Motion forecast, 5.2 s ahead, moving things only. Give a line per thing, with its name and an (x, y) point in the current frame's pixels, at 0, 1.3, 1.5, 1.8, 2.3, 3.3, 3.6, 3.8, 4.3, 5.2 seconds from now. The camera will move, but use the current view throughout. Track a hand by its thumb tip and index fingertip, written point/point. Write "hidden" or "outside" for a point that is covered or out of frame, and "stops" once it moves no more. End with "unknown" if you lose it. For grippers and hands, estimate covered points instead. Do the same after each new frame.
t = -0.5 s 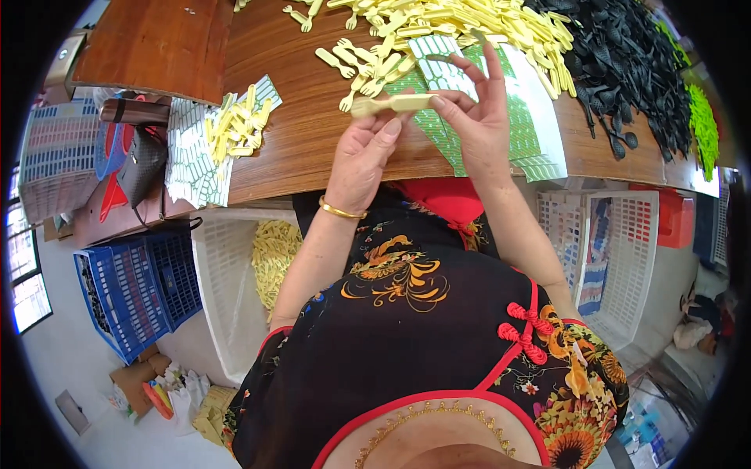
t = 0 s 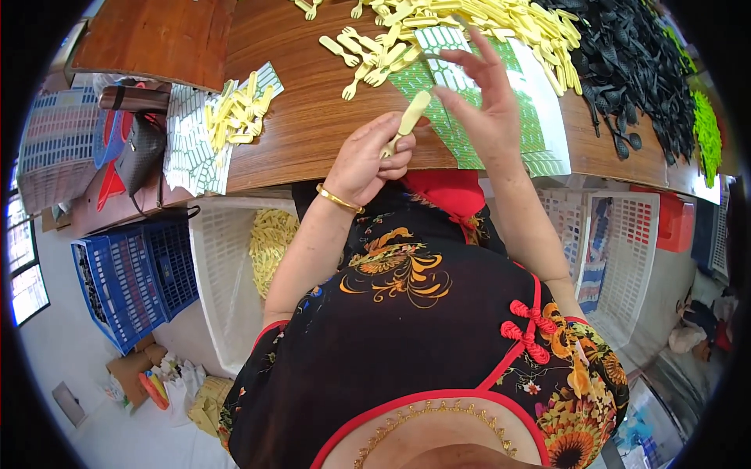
yellow plastic fork: (407, 122) (408, 113) (407, 114) (408, 114) (411, 113) (269, 106) stops
yellow plastic fork: (356, 81) (356, 81) (356, 81) (356, 81) (356, 81) (363, 98) (365, 102) (384, 117) (391, 112) (393, 109)
small green sticker: (429, 56) (411, 115) (410, 115) (413, 114) (416, 112) hidden hidden hidden hidden hidden
small green sticker: (461, 21) (428, 48) (427, 49) (428, 49) (467, 35) (450, 59) (432, 66) (412, 64) (399, 113) (398, 108)
left hand: (397, 114)/(425, 121) (407, 126)/(421, 118) (410, 123)/(421, 118) (414, 120)/(424, 118) (417, 121)/(431, 117) (363, 82)/(360, 69) (366, 110)/(373, 96) (380, 126)/(399, 107) (402, 132)/(407, 116) (401, 119)/(411, 115)
right hand: (440, 90)/(472, 31) (420, 105)/(437, 55) (420, 105)/(436, 55) (420, 105)/(436, 55) (428, 99)/(461, 47) (439, 113)/(460, 69) (431, 111)/(443, 70) (420, 105)/(423, 72) (415, 107)/(413, 101) (416, 103)/(411, 95)

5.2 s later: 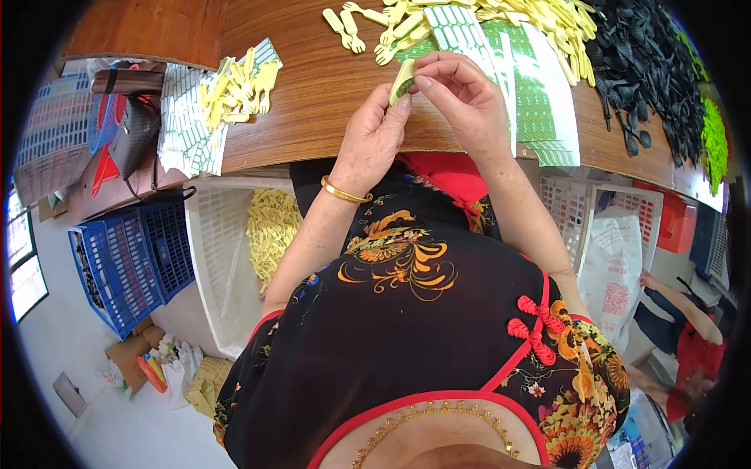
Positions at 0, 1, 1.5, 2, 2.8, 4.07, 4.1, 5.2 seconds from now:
yellow plastic fork: (399, 87) (264, 79) hidden hidden hidden hidden hidden hidden
green and white sticker sheet: (469, 57) (469, 57) (470, 75) (475, 81) (467, 73) (444, 73) (443, 73) (456, 78)
left hand: (408, 98)/(418, 95) (286, 83)/(269, 71) (432, 87)/(430, 79) (449, 76)/(458, 81) (442, 79)/(436, 59) (423, 70)/(433, 56) (424, 69)/(433, 56) (431, 65)/(448, 58)
right hand: (424, 82)/(419, 74) (482, 83)/(485, 63) (467, 131)/(471, 104) (490, 123)/(491, 101) (479, 102)/(485, 88) (464, 90)/(456, 56) (465, 89)/(459, 53) (462, 86)/(460, 45)

